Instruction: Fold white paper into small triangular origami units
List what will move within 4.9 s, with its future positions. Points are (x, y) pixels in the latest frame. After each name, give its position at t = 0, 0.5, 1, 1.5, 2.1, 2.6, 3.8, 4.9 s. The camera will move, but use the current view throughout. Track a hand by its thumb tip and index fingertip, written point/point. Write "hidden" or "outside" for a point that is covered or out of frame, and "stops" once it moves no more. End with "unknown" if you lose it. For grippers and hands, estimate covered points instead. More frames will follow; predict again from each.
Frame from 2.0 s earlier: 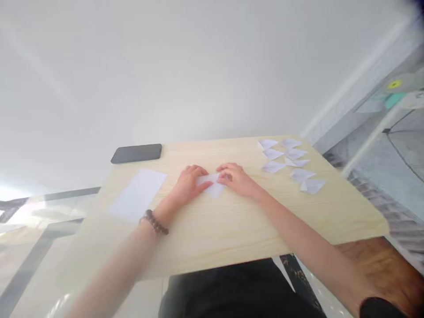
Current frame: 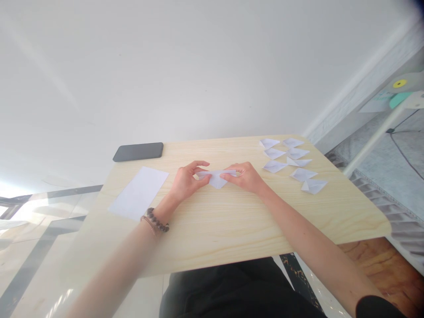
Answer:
left hand: (210, 178)/(208, 166) (205, 176)/(207, 165) (212, 177)/(211, 177) (210, 178)/(210, 178) (208, 176)/(209, 174) (202, 179)/(207, 176) (206, 176)/(209, 174) (200, 179)/(216, 180)
right hand: (223, 176)/(222, 177) (229, 173)/(230, 177) (223, 179)/(225, 185) (231, 186)/(217, 173) (223, 173)/(220, 173) (226, 177)/(222, 178) (221, 172)/(216, 170) (222, 173)/(220, 169)

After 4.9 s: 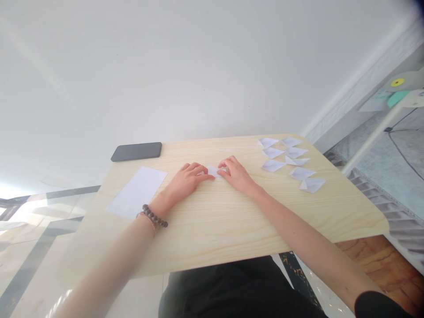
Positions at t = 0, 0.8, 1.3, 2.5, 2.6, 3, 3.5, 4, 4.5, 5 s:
left hand: (199, 179)/(215, 179) (196, 181)/(202, 182) (195, 181)/(210, 178) (201, 181)/(209, 179) (205, 181)/(209, 177) (203, 177)/(204, 175) (204, 177)/(207, 175) (197, 172)/(200, 170) (203, 170)/(204, 163) (201, 167)/(204, 170)
right hand: (220, 172)/(219, 169) (221, 172)/(219, 170) (221, 172)/(218, 168) (226, 173)/(221, 165) (221, 178)/(217, 168) (218, 175)/(212, 173) (215, 176)/(210, 176) (224, 172)/(218, 172) (217, 176)/(213, 168) (222, 168)/(219, 167)

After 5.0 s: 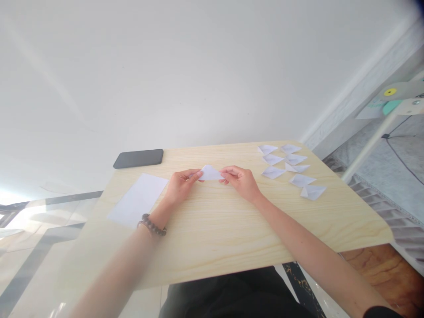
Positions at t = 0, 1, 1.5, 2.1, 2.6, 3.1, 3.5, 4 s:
folded white origami paper: (210, 174) (211, 178) (211, 175) (214, 177) (212, 174) (212, 179) (206, 185) (200, 192)
left hand: (202, 174)/(206, 177) (206, 181)/(206, 176) (206, 179)/(205, 176) (209, 182)/(212, 182) (203, 181)/(212, 171) (209, 182)/(211, 177) (210, 180)/(211, 181) (207, 183)/(207, 191)
right hand: (223, 175)/(220, 174) (222, 178)/(218, 180) (221, 180)/(217, 177) (219, 181)/(215, 180) (223, 176)/(217, 176) (221, 179)/(219, 176) (220, 183)/(215, 181) (217, 189)/(212, 188)

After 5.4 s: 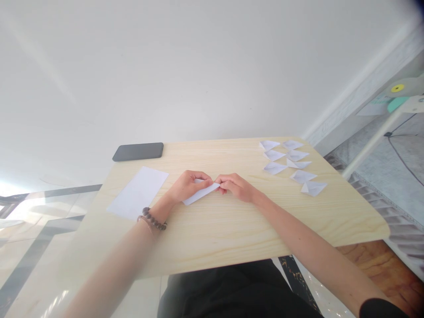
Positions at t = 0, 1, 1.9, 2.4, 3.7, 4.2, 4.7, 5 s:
folded white origami paper: (205, 189) (215, 174) (215, 171) (216, 171) (216, 173) (217, 171) (217, 173) (216, 175)
left hand: (212, 182)/(211, 187) (210, 176)/(210, 174) (211, 174)/(202, 171) (205, 168)/(206, 169) (209, 176)/(209, 177) (207, 173)/(203, 174) (207, 174)/(205, 173) (208, 177)/(209, 182)
right hand: (221, 185)/(218, 192) (221, 179)/(220, 180) (222, 174)/(219, 169) (223, 176)/(222, 171) (223, 174)/(220, 171) (222, 173)/(221, 168) (221, 174)/(220, 169) (222, 176)/(218, 172)

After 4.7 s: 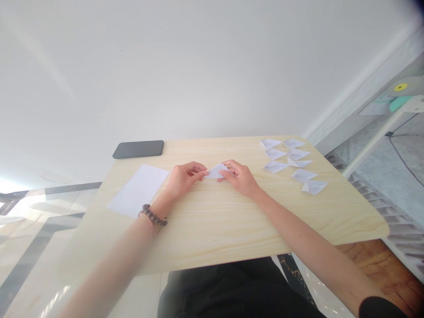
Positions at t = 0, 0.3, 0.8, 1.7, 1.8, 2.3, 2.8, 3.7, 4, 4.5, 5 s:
folded white origami paper: (217, 171) (216, 173) (213, 167) (212, 169) (212, 170) (210, 171) (211, 171) (207, 180) (206, 182) (207, 181) (213, 173)
left hand: (208, 173)/(206, 171) (209, 176)/(209, 180) (204, 173)/(204, 178) (207, 176)/(206, 183) (209, 177)/(207, 186) (206, 171)/(206, 187) (210, 177)/(207, 186) (209, 172)/(208, 180) (208, 171)/(197, 185) (212, 178)/(209, 184) (216, 183)/(214, 166)
right hand: (222, 172)/(220, 168) (222, 174)/(219, 171) (226, 166)/(220, 168) (225, 167)/(220, 170) (223, 169)/(219, 172) (222, 169)/(218, 173) (223, 168)/(219, 174) (218, 175)/(217, 183) (218, 175)/(218, 182) (218, 177)/(218, 183) (221, 171)/(221, 175)

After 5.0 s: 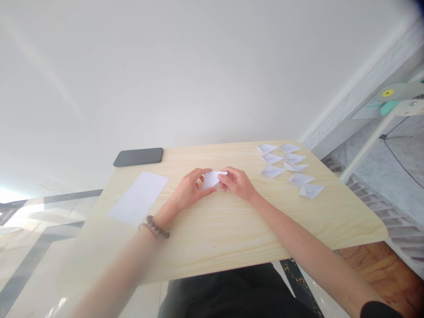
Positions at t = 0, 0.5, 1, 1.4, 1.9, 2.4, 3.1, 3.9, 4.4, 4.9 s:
left hand: (215, 189)/(213, 172) (216, 188)/(212, 172) (215, 185)/(214, 171) (209, 174)/(216, 180) (210, 176)/(211, 183) (206, 172)/(212, 178) (208, 174)/(211, 175) (209, 175)/(209, 170) (211, 185)/(210, 177) (209, 185)/(204, 185)
right hand: (220, 177)/(220, 180) (218, 184)/(216, 184) (221, 179)/(217, 177) (217, 181)/(218, 179) (217, 184)/(216, 181) (221, 181)/(211, 178) (215, 179)/(217, 185) (216, 178)/(220, 186) (217, 179)/(214, 175) (217, 180)/(213, 178)

